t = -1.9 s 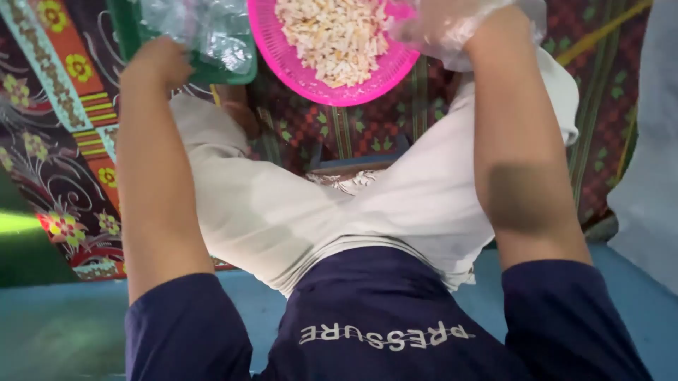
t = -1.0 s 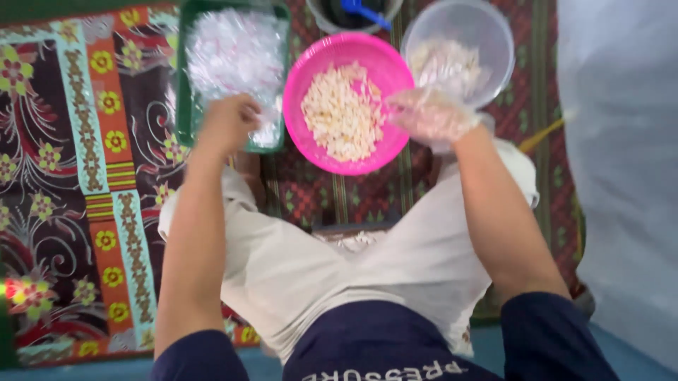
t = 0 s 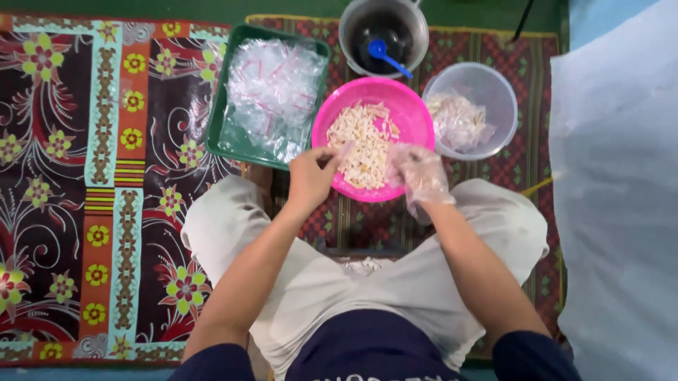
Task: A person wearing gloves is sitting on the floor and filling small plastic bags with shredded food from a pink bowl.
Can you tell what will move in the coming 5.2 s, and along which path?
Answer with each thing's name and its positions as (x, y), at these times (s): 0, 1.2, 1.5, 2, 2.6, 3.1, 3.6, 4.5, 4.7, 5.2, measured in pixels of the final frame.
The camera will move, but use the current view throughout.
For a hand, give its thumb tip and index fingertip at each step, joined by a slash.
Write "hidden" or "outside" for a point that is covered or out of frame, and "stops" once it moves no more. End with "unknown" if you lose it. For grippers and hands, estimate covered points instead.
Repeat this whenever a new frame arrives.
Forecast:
small clear zip bag: (351, 158) (373, 184) (362, 174) (360, 177) (315, 120) (321, 113) (350, 138) (368, 147) stops
left hand: (339, 163)/(340, 158) (355, 189)/(363, 185) (352, 176)/(353, 173) (347, 176)/(346, 176) (308, 121)/(310, 117) (317, 119)/(315, 118) (343, 145)/(338, 143) (359, 155)/(354, 152) (359, 155)/(356, 151) (363, 158)/(356, 158)
right hand: (388, 157)/(389, 159) (378, 185)/(380, 182) (371, 185)/(369, 159) (362, 173)/(367, 168) (353, 155)/(352, 140) (356, 146)/(349, 138) (390, 137)/(383, 120) (372, 142)/(375, 134) (381, 136)/(381, 130) (380, 148)/(376, 136)

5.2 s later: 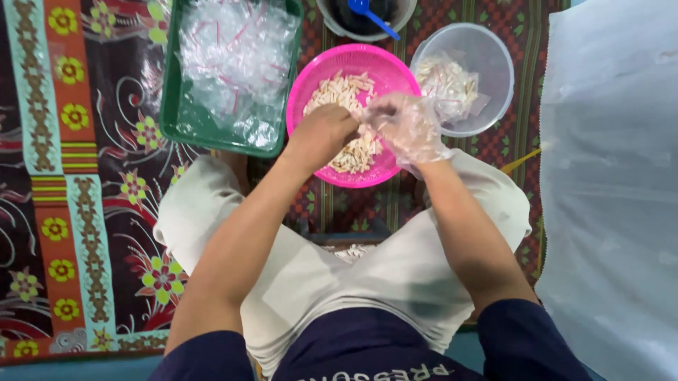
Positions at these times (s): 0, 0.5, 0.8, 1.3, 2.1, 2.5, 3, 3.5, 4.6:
small clear zip bag: (363, 122) (366, 126) (349, 127) (361, 134) (366, 139) (490, 83) hidden hidden hidden
small clear zip bag: hidden hidden hidden hidden hidden hidden hidden (243, 111) (362, 129)
left hand: (357, 132)/(350, 132) (359, 142)/(356, 141) (347, 140)/(344, 136) (357, 146)/(358, 125) (353, 146)/(350, 135) (305, 155)/(309, 140) (269, 147)/(261, 131) (254, 136)/(258, 114) (354, 120)/(353, 104)
right hand: (376, 121)/(371, 107) (373, 129)/(372, 121) (394, 136)/(384, 132) (376, 150)/(370, 134) (373, 145)/(370, 138) (504, 73)/(506, 76) (432, 151)/(423, 127) (414, 145)/(416, 123) (374, 146)/(372, 132)

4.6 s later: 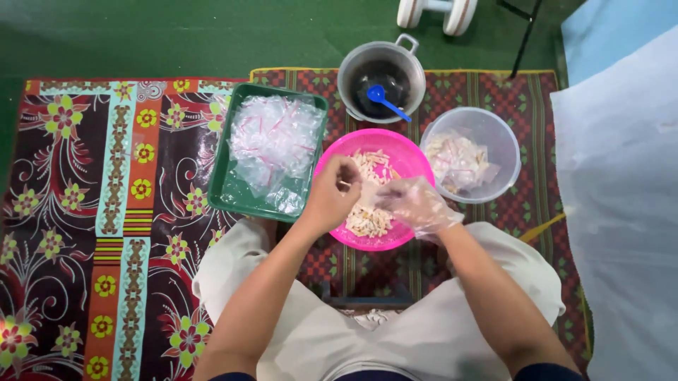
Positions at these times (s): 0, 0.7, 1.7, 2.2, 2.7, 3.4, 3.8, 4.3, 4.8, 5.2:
left hand: (357, 186)/(356, 173) (367, 209)/(371, 201) (406, 244)/(388, 226) (414, 238)/(403, 238) (364, 195)/(366, 188) (354, 179)/(350, 172) (368, 200)/(367, 194) (370, 206)/(366, 201) (364, 203)/(361, 199) (362, 204)/(371, 201)
right hand: (379, 208)/(378, 196) (380, 205)/(379, 198) (441, 149)/(413, 128) (395, 164)/(401, 145) (402, 155)/(390, 155) (394, 181)/(394, 175) (373, 198)/(374, 185) (373, 198)/(374, 184) (375, 203)/(376, 194) (382, 201)/(384, 192)

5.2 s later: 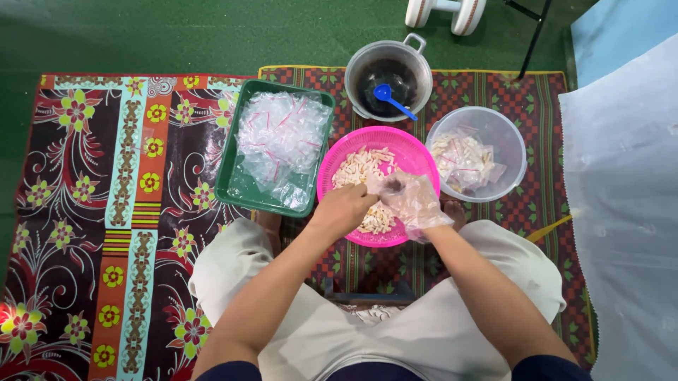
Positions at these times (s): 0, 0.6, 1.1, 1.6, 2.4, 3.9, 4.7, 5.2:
small clear zip bag: (376, 188) (371, 188) (360, 179) (337, 168) hidden (361, 162) (336, 179) (336, 182)
left hand: (364, 200)/(373, 197) (366, 192)/(362, 191) (353, 188)/(349, 187) (328, 172)/(327, 167) (295, 208)/(294, 205) (356, 174)/(356, 167) (335, 172)/(330, 170) (333, 175)/(329, 168)
right hand: (383, 198)/(385, 189) (370, 207)/(378, 166) (362, 178)/(368, 161) (377, 189)/(371, 189) (389, 184)/(383, 175) (369, 161)/(367, 152) (372, 205)/(375, 197) (372, 186)/(370, 191)

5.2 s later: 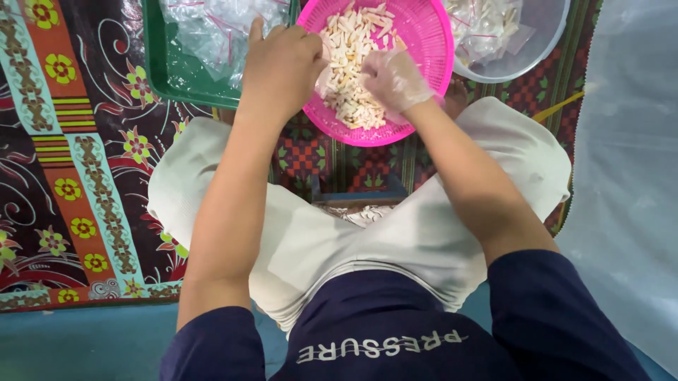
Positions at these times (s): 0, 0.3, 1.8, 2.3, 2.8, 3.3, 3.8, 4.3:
small clear zip bag: (324, 70) (324, 72) (354, 71) (345, 56) (350, 41) (377, 74) (375, 68) (374, 79)
left hand: (319, 58)/(313, 48) (323, 66)/(315, 58) (346, 77)/(339, 74) (341, 67)/(334, 63) (341, 61)/(339, 56) (363, 82)/(364, 78) (365, 85)/(361, 80) (360, 89)/(367, 73)
right hand: (370, 74)/(367, 80) (371, 89)/(378, 90) (376, 55)/(377, 56) (377, 110)/(386, 108) (392, 39)/(401, 11) (372, 74)/(378, 54) (375, 74)/(382, 52) (381, 89)/(375, 68)

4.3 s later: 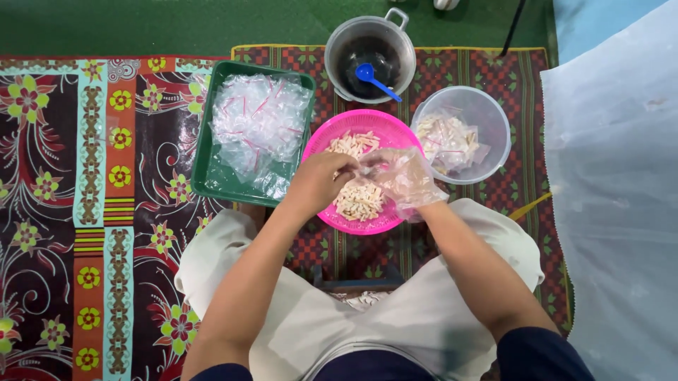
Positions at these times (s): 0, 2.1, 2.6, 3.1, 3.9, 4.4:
small clear zip bag: hidden hidden hidden hidden (257, 155) (325, 161)
left hand: (352, 177)/(356, 166) (299, 199)/(299, 170) (225, 224)/(230, 208) (231, 192)/(244, 197) (257, 165)/(253, 166) (313, 170)/(318, 158)
right hand: (369, 177)/(363, 163) outside (396, 246)/(388, 229) (396, 228)/(394, 215) (380, 230)/(380, 217) (385, 211)/(386, 182)

